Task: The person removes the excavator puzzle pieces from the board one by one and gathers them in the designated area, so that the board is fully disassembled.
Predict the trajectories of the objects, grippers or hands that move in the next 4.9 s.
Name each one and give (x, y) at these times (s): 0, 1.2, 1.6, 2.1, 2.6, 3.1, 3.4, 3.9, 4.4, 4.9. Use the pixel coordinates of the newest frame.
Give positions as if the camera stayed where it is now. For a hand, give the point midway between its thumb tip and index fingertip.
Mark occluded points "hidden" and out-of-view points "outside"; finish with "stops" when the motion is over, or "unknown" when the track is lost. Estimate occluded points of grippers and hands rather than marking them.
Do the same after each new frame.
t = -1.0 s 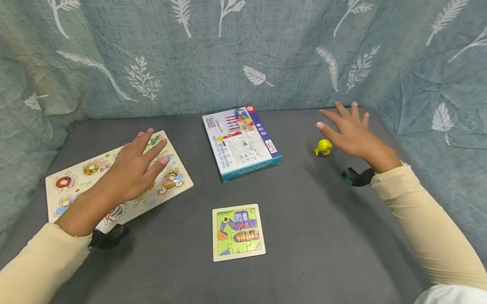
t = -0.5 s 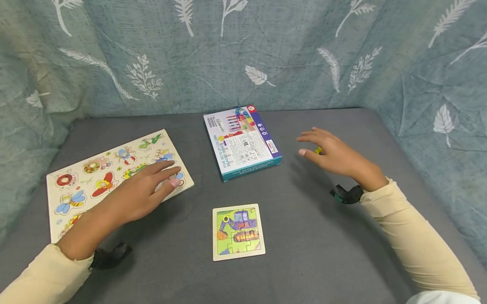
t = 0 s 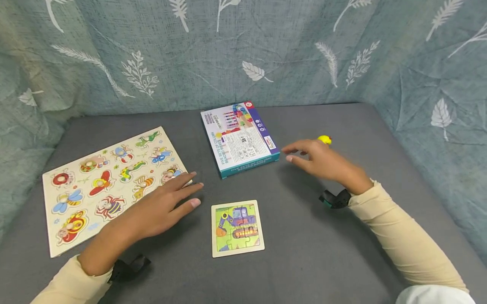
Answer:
left hand: (193, 192) (222, 236) (225, 234) stops
right hand: (275, 155) (233, 183) (221, 193) (212, 196) (209, 197) (206, 196) (206, 198) (203, 202) (206, 200) (214, 207)

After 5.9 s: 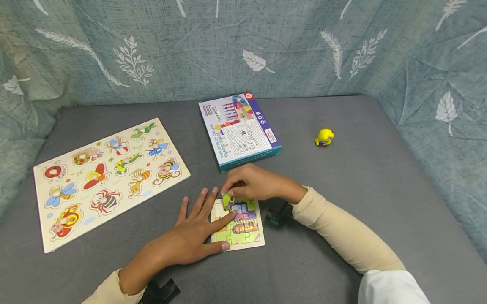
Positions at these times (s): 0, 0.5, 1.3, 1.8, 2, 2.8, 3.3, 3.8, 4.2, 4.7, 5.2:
green corner puzzle piece with excavator arm: (228, 201) (240, 196) (262, 188) (271, 182) (271, 182) (271, 180) (270, 184) (270, 184) (270, 184) hidden hidden
right hand: (218, 192) (229, 188) (248, 181) (257, 177) (258, 177) (259, 175) (255, 171) (246, 170) (239, 179) (231, 186) (225, 197)

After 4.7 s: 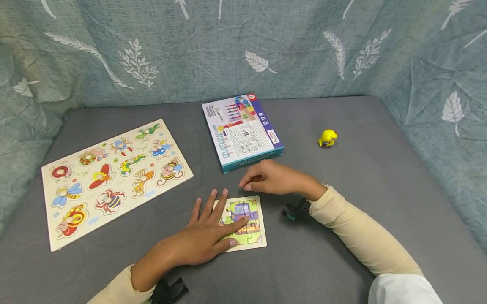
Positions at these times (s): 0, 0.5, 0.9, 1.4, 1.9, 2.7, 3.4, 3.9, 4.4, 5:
right hand: (234, 186) (228, 197) (224, 202) stops

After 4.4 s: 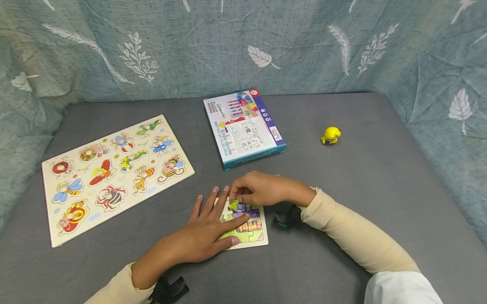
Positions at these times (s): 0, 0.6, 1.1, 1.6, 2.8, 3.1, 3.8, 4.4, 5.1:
green and blue edge puzzle piece with cab window: (238, 205) (238, 206) (237, 205) (243, 198) (265, 186) (275, 181) (291, 177) (295, 177) hidden
right hand: (226, 198) (227, 200) (227, 200) (233, 192) (255, 181) (265, 176) (280, 172) (283, 171) (259, 177)

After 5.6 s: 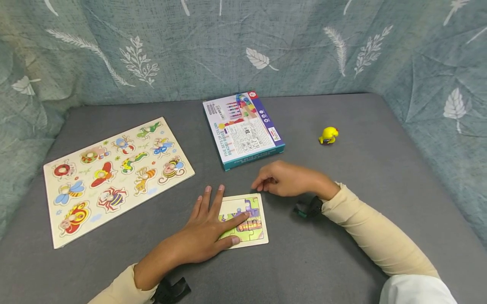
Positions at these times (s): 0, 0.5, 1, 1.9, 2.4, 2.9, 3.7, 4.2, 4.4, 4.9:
green and purple corner puzzle piece: (252, 203) (252, 203) (252, 203) (252, 203) (252, 203) (253, 204) (254, 202) (257, 200) (260, 198) (275, 191)
right hand: (250, 187) (243, 196) (242, 198) (241, 201) (240, 201) (240, 199) (240, 197) (244, 193) (247, 190) (260, 185)

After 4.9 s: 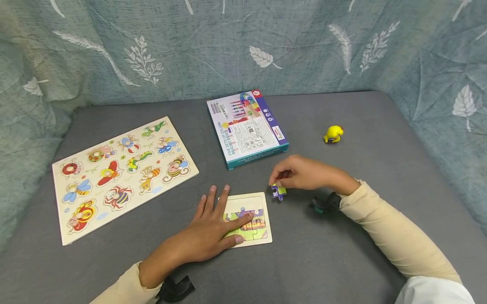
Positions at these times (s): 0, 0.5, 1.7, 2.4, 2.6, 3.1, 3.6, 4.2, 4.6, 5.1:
green and purple corner puzzle piece: (279, 191) (296, 183) (317, 173) (317, 173) (317, 173) (318, 173) (318, 175) (318, 175) (318, 175) hidden
right hand: (264, 184) (282, 176) (302, 168) (302, 169) (301, 167) (302, 165) (294, 163) (283, 164) (273, 167) (254, 175)

